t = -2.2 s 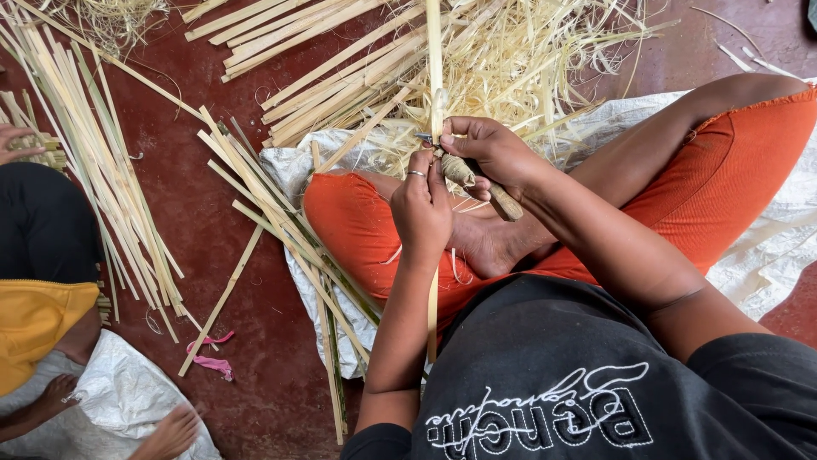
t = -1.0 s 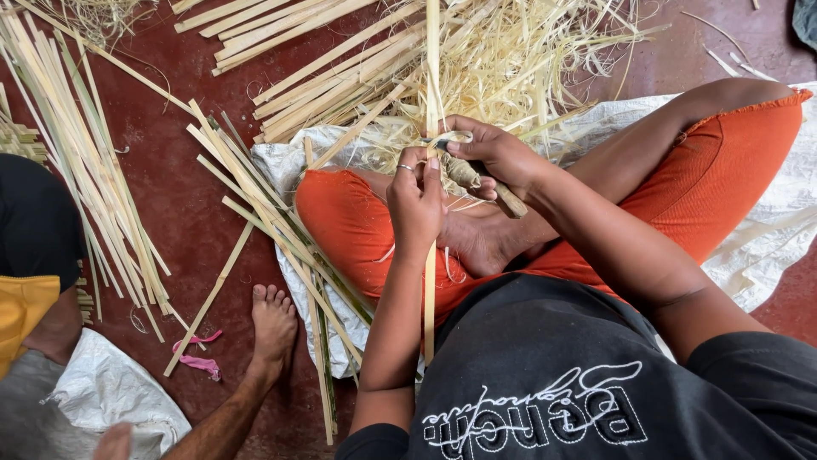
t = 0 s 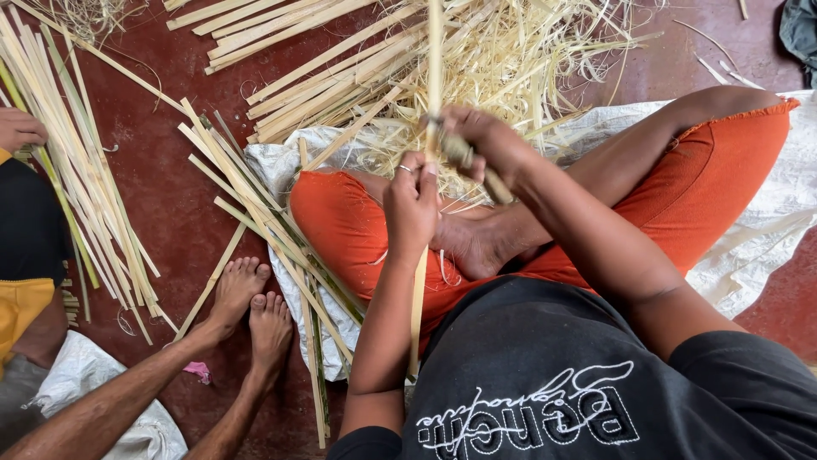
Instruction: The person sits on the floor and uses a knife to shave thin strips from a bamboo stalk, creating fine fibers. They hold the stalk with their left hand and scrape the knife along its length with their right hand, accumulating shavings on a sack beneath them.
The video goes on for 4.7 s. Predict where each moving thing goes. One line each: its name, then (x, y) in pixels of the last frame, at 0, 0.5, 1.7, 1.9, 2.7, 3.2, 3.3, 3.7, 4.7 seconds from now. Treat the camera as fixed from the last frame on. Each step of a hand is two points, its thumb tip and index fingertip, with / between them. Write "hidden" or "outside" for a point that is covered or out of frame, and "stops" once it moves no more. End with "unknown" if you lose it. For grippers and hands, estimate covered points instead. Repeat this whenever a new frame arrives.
knife with twine-wrapped wooden handle: (466, 157) (472, 141) (492, 144) (480, 172) (487, 163) (492, 127) (491, 127) (485, 153) (510, 58)
long flat bamboo strip: (429, 166) (436, 166) (449, 163) (448, 165) (449, 162) (453, 164) (453, 163) (450, 162) (462, 182)
left hand: (425, 167)/(432, 166) (432, 178)/(436, 165) (445, 198)/(451, 209) (442, 195)/(451, 204) (444, 201)/(452, 213) (449, 204)/(454, 214) (448, 204)/(454, 215) (447, 202)/(455, 211) (455, 219)/(461, 230)
right hand: (444, 126)/(432, 123) (457, 114)/(445, 112) (475, 116)/(465, 110) (461, 144)/(454, 141) (472, 141)/(460, 126) (477, 104)/(469, 95) (477, 102)/(468, 91) (468, 131)/(460, 118) (498, 41)/(476, 39)

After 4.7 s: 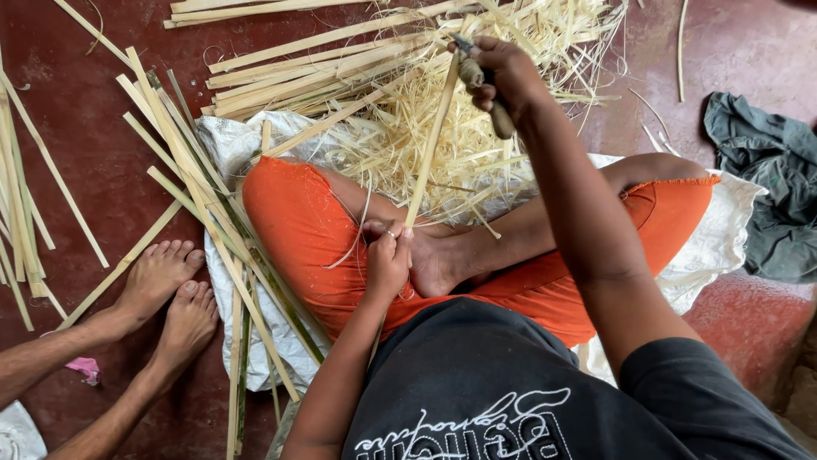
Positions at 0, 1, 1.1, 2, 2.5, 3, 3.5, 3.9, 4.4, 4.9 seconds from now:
knife with twine-wrapped wooden handle: (480, 83) (472, 123) (469, 132) (591, 37) (429, 212) (446, 143) (486, 89) (420, 216) (432, 161) (428, 166)
long flat bamboo strip: (419, 192) (411, 191) (415, 190) (405, 190) (392, 192) (402, 187) (405, 187) (391, 164) (395, 166) (399, 168)
left hand: (407, 227)/(410, 239) (405, 226)/(410, 239) (406, 229)/(410, 241) (410, 233)/(402, 243) (386, 208)/(403, 225) (392, 224)/(404, 243) (380, 236)/(393, 242) (377, 204)/(390, 219) (383, 206)/(394, 216) (388, 210)/(399, 222)
right hand: (472, 65)/(452, 57) (456, 102)/(439, 88) (453, 108)/(446, 92) (551, 8)/outside (412, 186)/(394, 168) (438, 119)/(422, 101) (492, 52)/(467, 36) (402, 195)/(388, 180) (422, 138)/(405, 124) (415, 142)/(404, 132)

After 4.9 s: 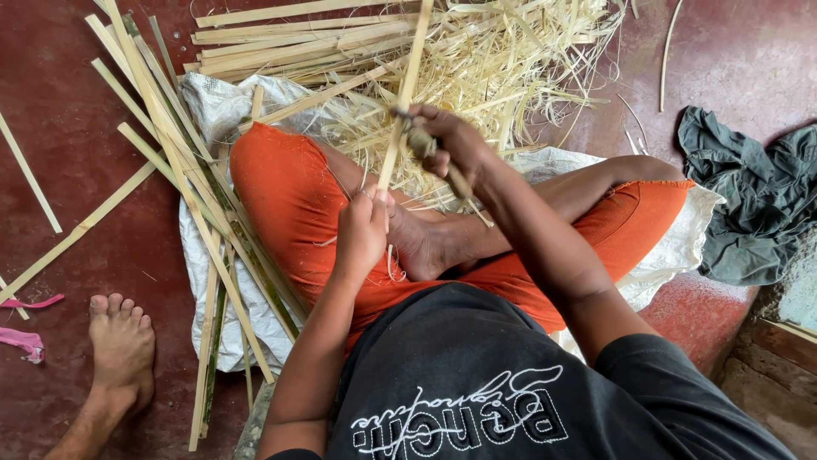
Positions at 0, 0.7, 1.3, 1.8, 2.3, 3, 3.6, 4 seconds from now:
knife with twine-wrapped wooden handle: (429, 149) (485, 111) (484, 143) (456, 221) (439, 217) (443, 213) stops
long flat bamboo strip: (392, 151) (224, 157) (182, 189) (184, 144) stops
flat bamboo strip: hidden hidden hidden hidden hidden (379, 40) (250, 4) hidden
left hand: (382, 192)/(392, 206) (256, 222)/(268, 226) (238, 266)/(239, 266) (284, 104)/(278, 97) (295, 81)/(299, 69) (306, 68)/(310, 68) (179, 10)/(208, 17) unknown
right hand: (417, 123)/(407, 111) (475, 79)/(457, 55) (477, 113)/(464, 99) (438, 199)/(425, 204) (421, 193)/(419, 213) (419, 196)/(437, 204) (421, 194)/(422, 201) (424, 190)/(418, 198)

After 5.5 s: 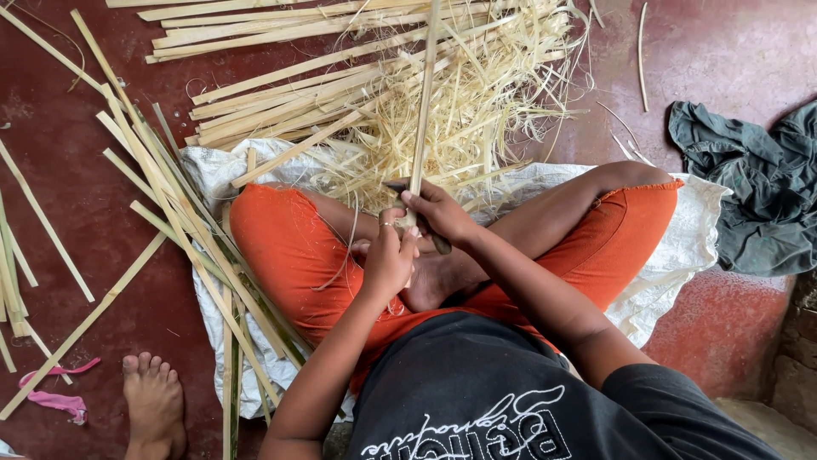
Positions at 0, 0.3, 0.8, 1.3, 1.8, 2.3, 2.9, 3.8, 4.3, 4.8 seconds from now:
knife with twine-wrapped wooden handle: (419, 217) (424, 221) (432, 234) (426, 237) (422, 237) (416, 236) (421, 237) (443, 219) (434, 224) (446, 208)
flat bamboo strip: (423, 121) (415, 139) (422, 129) (425, 137) (419, 137) (419, 138) (418, 138) (442, 153) (430, 148) (435, 156)
left hand: (411, 229)/(405, 214) (414, 234)/(421, 235) (390, 207)/(398, 211) (400, 204)/(394, 216) (394, 213)/(396, 215) (394, 210)/(394, 220) (391, 215)/(394, 227) (397, 248)/(401, 255) (397, 228)/(397, 220) (394, 248)/(394, 241)
right hand: (405, 193)/(396, 189) (403, 196)/(401, 197) (427, 213)/(411, 188) (419, 216)/(405, 197) (418, 218)/(403, 202) (415, 217)/(406, 195) (414, 212)/(395, 206) (441, 190)/(424, 179) (429, 195)/(416, 187) (440, 180)/(428, 177)

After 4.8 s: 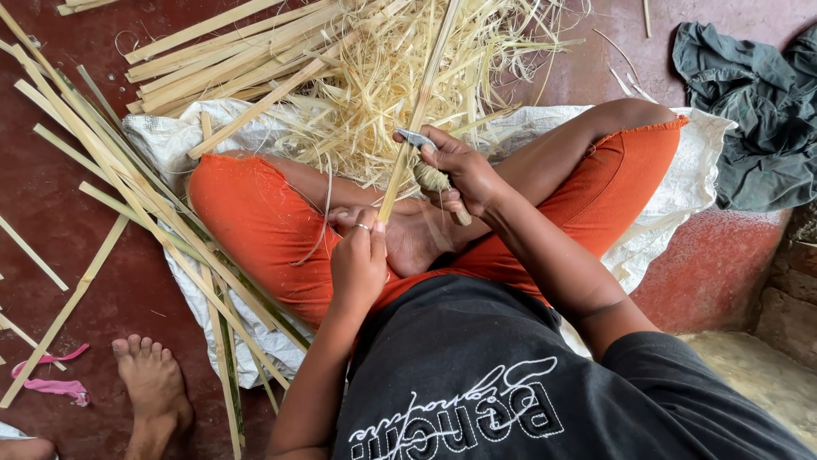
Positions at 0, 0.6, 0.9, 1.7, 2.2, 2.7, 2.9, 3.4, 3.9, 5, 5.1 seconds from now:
knife with twine-wrapped wooden handle: (434, 178) (439, 171) (418, 203) (429, 174) (427, 169) (426, 174) (416, 185) (429, 157) (480, 67) (406, 199) (410, 193)
flat bamboo strip: (419, 115) (425, 109) (407, 105) (410, 120) (403, 125) (394, 166) (390, 164) (395, 161) (403, 164) (382, 144) (384, 142)
left hand: (381, 223)/(380, 214) (392, 215)/(391, 208) (384, 187)/(384, 184) (385, 204)/(382, 197) (383, 204)/(383, 198) (384, 203)/(387, 200) (380, 196)/(382, 194) (383, 203)/(385, 202) (383, 209)/(388, 209) (368, 182)/(377, 191) (371, 182)/(376, 192)
right hand: (425, 146)/(412, 143) (432, 141)/(418, 137) (410, 177)/(387, 167) (420, 144)/(404, 138) (416, 142)/(398, 140) (417, 143)/(393, 139) (409, 154)/(388, 150) (420, 124)/(399, 112) (483, 24)/(462, 19) (394, 170)/(372, 158) (401, 167)/(383, 159)

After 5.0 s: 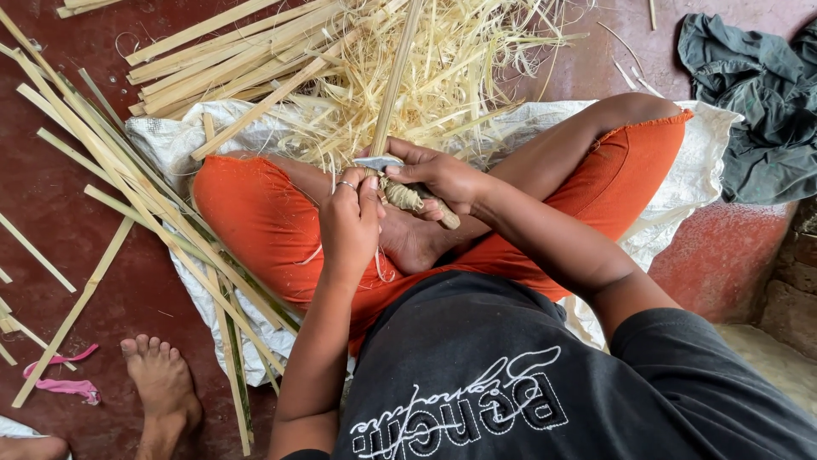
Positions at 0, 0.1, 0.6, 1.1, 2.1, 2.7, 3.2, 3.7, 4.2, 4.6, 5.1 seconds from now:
knife with twine-wrapped wooden handle: (406, 194) (410, 188) (412, 188) (447, 147) (424, 187) (427, 174) (444, 129) (429, 150) (424, 152) (458, 80) (408, 172)
flat bamboo strip: (380, 138) (382, 137) (388, 135) (408, 156) (395, 144) (390, 149) (398, 148) (388, 146) (384, 145) (399, 146) (381, 127)
left hand: (367, 177)/(376, 186) (370, 177)/(376, 187) (371, 184)/(375, 188) (387, 205)/(391, 206) (381, 197)/(382, 199) (374, 199)/(375, 198) (376, 210)/(373, 218) (377, 183)/(379, 181) (381, 174)/(381, 170) (380, 196)/(381, 189) (366, 171)/(367, 168)
right hand: (393, 165)/(370, 153) (400, 162)/(382, 154) (400, 156)/(385, 151) (436, 106)/(408, 103) (415, 146)/(384, 140) (414, 139)/(392, 137) (434, 100)/(412, 80) (418, 116)/(398, 106) (413, 114)/(381, 96) (460, 40)/(435, 35) (397, 139)/(378, 136)

